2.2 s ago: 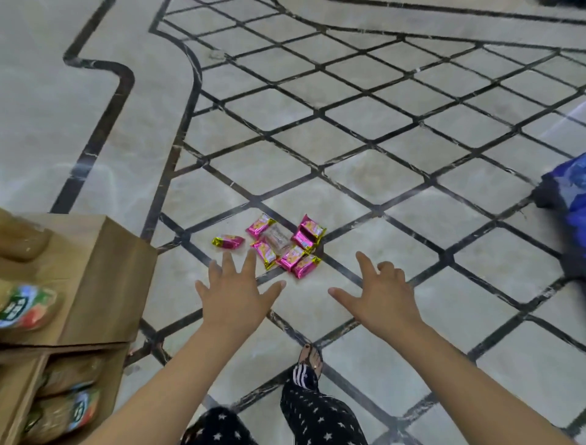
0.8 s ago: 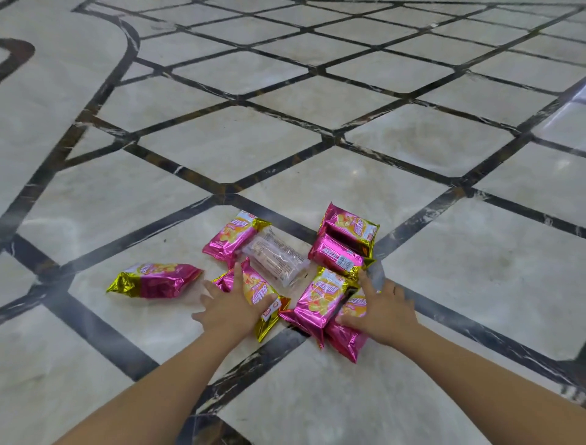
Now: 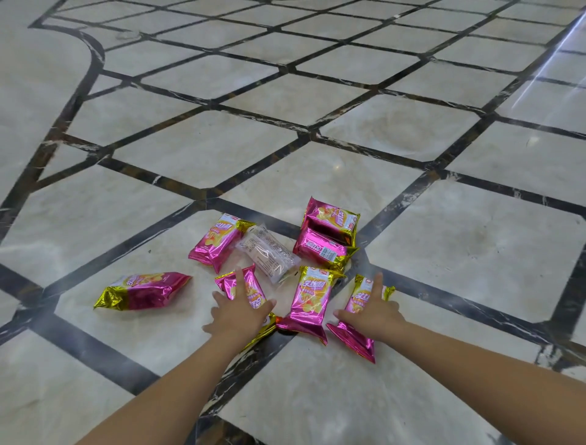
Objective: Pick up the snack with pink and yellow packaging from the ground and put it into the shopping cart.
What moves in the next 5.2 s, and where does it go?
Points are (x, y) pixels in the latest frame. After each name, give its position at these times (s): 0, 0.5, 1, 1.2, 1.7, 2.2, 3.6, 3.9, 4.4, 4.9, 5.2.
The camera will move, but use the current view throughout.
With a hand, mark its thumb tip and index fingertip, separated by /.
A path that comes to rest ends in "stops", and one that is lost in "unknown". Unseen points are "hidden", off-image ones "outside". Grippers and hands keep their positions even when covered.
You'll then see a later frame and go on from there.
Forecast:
pink and yellow snack pack: (247, 301) (238, 306) (191, 231) (171, 143) outside hidden hidden hidden hidden hidden hidden
pink and yellow snack pack: (363, 317) (377, 315) (398, 203) (408, 141) outside hidden hidden hidden hidden hidden hidden
left hand: (274, 298)/(236, 267) (251, 308)/(235, 266) (196, 221)/(182, 181) (189, 139)/(169, 76) outside unknown
right hand: (332, 311)/(378, 270) (363, 317)/(376, 265) (392, 205)/(399, 155) (403, 143)/(404, 77) outside unknown

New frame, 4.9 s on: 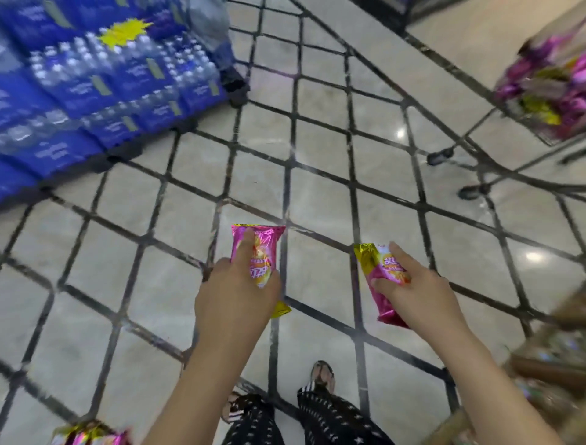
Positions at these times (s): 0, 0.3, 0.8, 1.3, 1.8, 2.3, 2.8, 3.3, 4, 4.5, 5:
pink and yellow snack pack: (258, 269) (369, 238) (446, 148) (527, 62) outside outside outside hidden hidden hidden hidden
pink and yellow snack pack: (386, 282) (479, 284) (551, 197) outside outside outside outside hidden hidden hidden hidden
left hand: (272, 263)/(247, 221) (383, 236)/(367, 192) (460, 150)/(453, 117) (542, 62)/(539, 36) outside outside outside outside outside outside (546, 276)/(571, 332)
right hand: (375, 276)/(387, 240) (472, 271)/(490, 243) (549, 181)/(575, 168) outside outside outside outside outside outside (584, 239)/(558, 272) (456, 245)/(415, 259)

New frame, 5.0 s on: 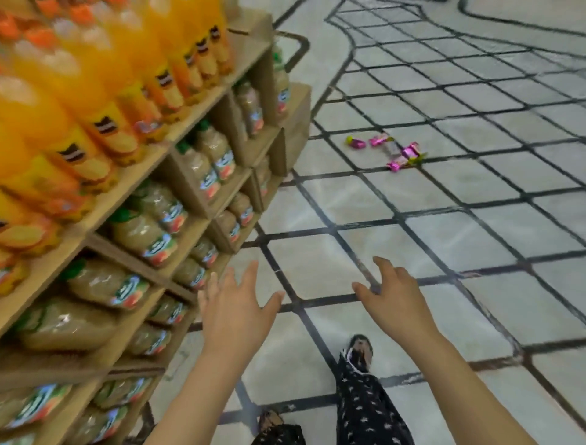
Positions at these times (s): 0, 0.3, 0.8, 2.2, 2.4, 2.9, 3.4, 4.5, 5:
pink and yellow snack pack: (397, 164) (397, 164) (397, 164) (397, 164) (397, 164) (397, 164) (397, 164) (381, 147) (390, 114)
pink and yellow snack pack: (409, 154) (409, 154) (409, 154) (409, 154) (409, 154) (409, 154) (409, 154) (407, 151) (419, 115)
left hand: (281, 287)/(253, 255) (370, 216)/(341, 190) (460, 155)/(429, 137) (478, 63)/(459, 55) (469, 83)/(454, 74) (423, 139)/(415, 129) (404, 163)/(402, 152) (385, 146)/(382, 137) (393, 111)/(390, 101)
right hand: (354, 281)/(374, 255) (428, 232)/(446, 215) (502, 170)/(519, 167) (511, 63)/(514, 60) (498, 83)/(499, 79) (435, 134)/(436, 127) (410, 155)/(410, 146) (406, 153)/(410, 140) (418, 117)/(420, 102)

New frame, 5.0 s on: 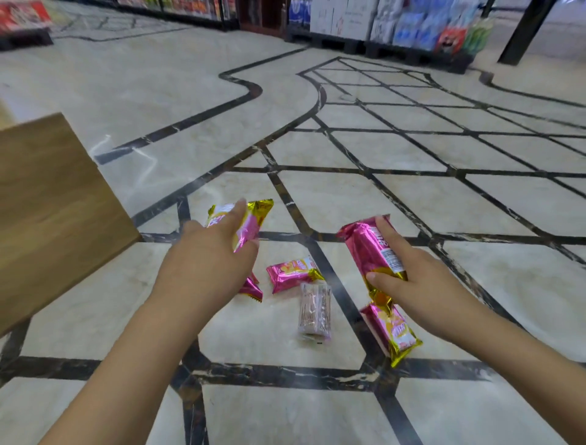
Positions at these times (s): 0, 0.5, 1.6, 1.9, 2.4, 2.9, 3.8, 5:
pink and yellow snack pack: (238, 243) outside hidden hidden hidden hidden hidden hidden
pink and yellow snack pack: (375, 259) outside hidden hidden hidden hidden hidden hidden
left hand: (254, 230)/(248, 187) outside unknown
right hand: (368, 269)/(377, 210) outside unknown

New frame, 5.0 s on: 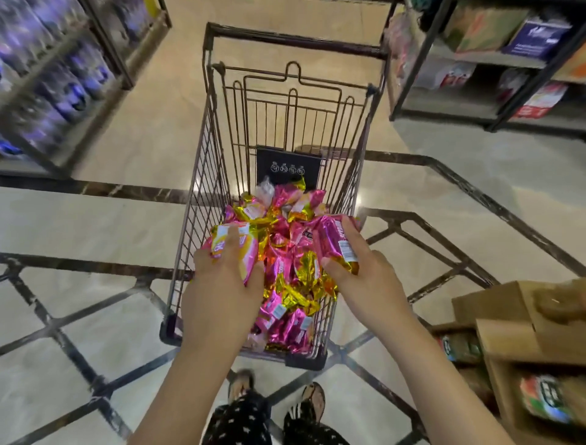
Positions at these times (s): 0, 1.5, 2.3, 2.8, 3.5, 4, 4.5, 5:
left hand: (260, 260)/(232, 220) outside unknown
right hand: (324, 255)/(345, 211) outside unknown

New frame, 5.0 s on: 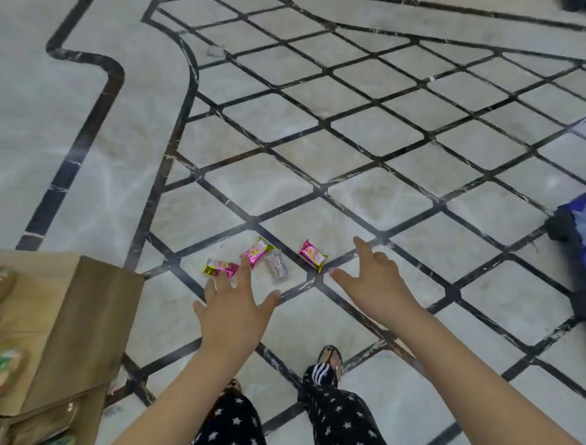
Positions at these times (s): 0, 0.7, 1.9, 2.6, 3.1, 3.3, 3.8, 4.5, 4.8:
clear-wrapped snack pack: (277, 266) (277, 266) (281, 258) (279, 221) (293, 160) (316, 105) outside (484, 4) (521, 61)
pink and yellow snack pack: (313, 255) (313, 255) (312, 255) (310, 219) (340, 162) (379, 118) outside outside outside
left hand: (277, 287)/(242, 251) (292, 263)/(278, 243) (284, 266)/(282, 244) (287, 229)/(275, 206) (304, 169)/(291, 129) (332, 118)/(316, 50) outside (530, 29)/outside (544, 97)/outside
right hand: (331, 265)/(355, 233) (302, 255)/(311, 233) (311, 261)/(312, 240) (306, 223)/(314, 202) (336, 170)/(346, 136) (374, 128)/(393, 74) outside outside outside

